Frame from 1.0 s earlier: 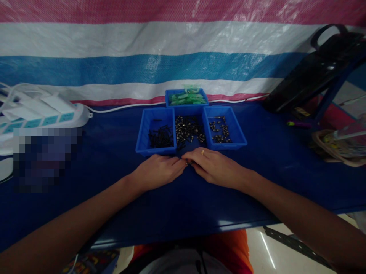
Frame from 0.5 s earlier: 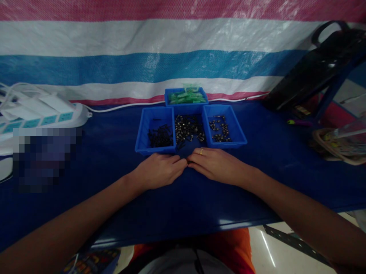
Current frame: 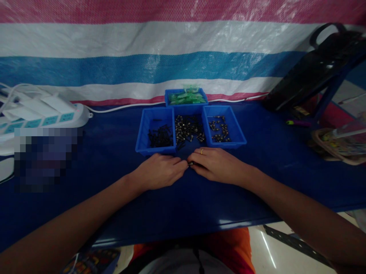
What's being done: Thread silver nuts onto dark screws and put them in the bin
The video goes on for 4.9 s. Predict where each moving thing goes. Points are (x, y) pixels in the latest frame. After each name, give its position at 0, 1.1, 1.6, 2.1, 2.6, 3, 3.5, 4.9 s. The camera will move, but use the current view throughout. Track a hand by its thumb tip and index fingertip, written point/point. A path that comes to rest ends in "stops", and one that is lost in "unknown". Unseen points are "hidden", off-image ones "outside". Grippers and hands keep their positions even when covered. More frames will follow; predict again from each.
left hand: (183, 170)/(180, 170) (185, 171)/(180, 171) (186, 168)/(181, 167) (185, 167)/(181, 167) (186, 166)/(186, 158) (182, 165)/(188, 159) stops

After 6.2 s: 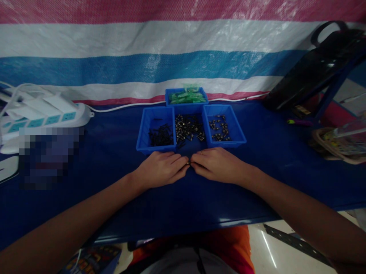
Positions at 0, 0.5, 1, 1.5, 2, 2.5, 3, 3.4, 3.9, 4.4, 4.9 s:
left hand: (186, 168)/(183, 164) (187, 169)/(177, 169) (187, 168)/(178, 168) (186, 166)/(183, 162) (185, 165)/(185, 160) (187, 167)/(184, 161) (186, 166)/(187, 158) (187, 166)/(187, 159) (188, 167)/(187, 163) (187, 165)/(186, 161) (186, 164)/(185, 159)

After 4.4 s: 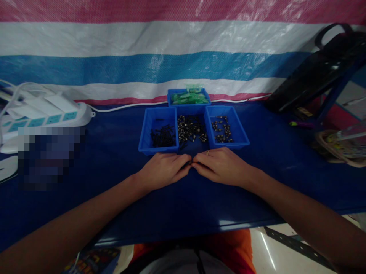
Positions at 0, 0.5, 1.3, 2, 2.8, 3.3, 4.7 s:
right hand: (195, 166)/(199, 168) (195, 166)/(198, 166) (194, 167)/(198, 169) (196, 164)/(191, 163) (196, 164)/(189, 160) (197, 163)/(194, 163) (194, 168)/(196, 167)

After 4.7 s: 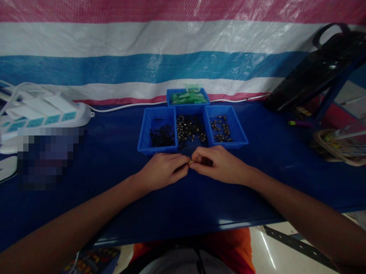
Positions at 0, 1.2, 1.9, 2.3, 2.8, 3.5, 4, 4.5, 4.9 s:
right hand: (193, 167)/(195, 167) (195, 168)/(194, 166) (194, 167)/(192, 164) (196, 165)/(191, 162) (193, 163)/(194, 160) (196, 167)/(190, 166) (193, 168)/(193, 163) (195, 166)/(191, 159) (192, 166)/(194, 163)

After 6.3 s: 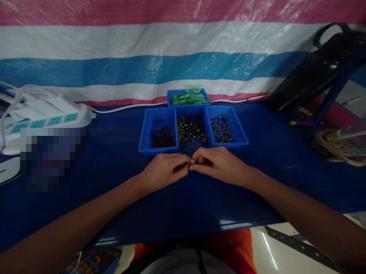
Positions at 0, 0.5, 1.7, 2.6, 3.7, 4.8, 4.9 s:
small dark screw: hidden hidden (184, 152) (188, 161) (187, 161) (188, 162) (190, 166)
left hand: (188, 167)/(189, 168) (189, 168)/(188, 165) (183, 163)/(177, 161) (186, 165)/(182, 165) (186, 166)/(185, 164) (187, 168)/(185, 167) (188, 170)/(183, 172)
right hand: (193, 169)/(194, 165) (211, 139)/(210, 135) (190, 159)/(183, 153) (193, 166)/(192, 164) (195, 164)/(195, 164) (195, 166)/(198, 167) (195, 167)/(196, 168)

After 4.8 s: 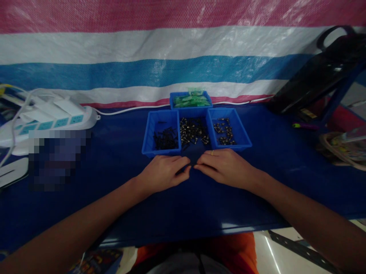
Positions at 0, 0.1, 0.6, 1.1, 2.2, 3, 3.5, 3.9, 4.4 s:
small dark screw: (190, 164) (193, 168) (195, 162) (182, 149) hidden hidden hidden hidden hidden
left hand: (189, 170)/(187, 169) (191, 173)/(186, 174) (190, 169)/(192, 162) (177, 154)/(181, 149) (188, 166)/(182, 168) (189, 164)/(184, 163) (186, 165)/(187, 163) (189, 164)/(188, 162) (192, 168)/(196, 163)
right hand: (198, 168)/(201, 169) (198, 169)/(199, 170) (197, 166)/(197, 168) (194, 172)/(189, 169) (197, 159)/(187, 144) (198, 160)/(197, 160) (197, 161)/(198, 160) (197, 163)/(196, 161) (197, 165)/(199, 167)

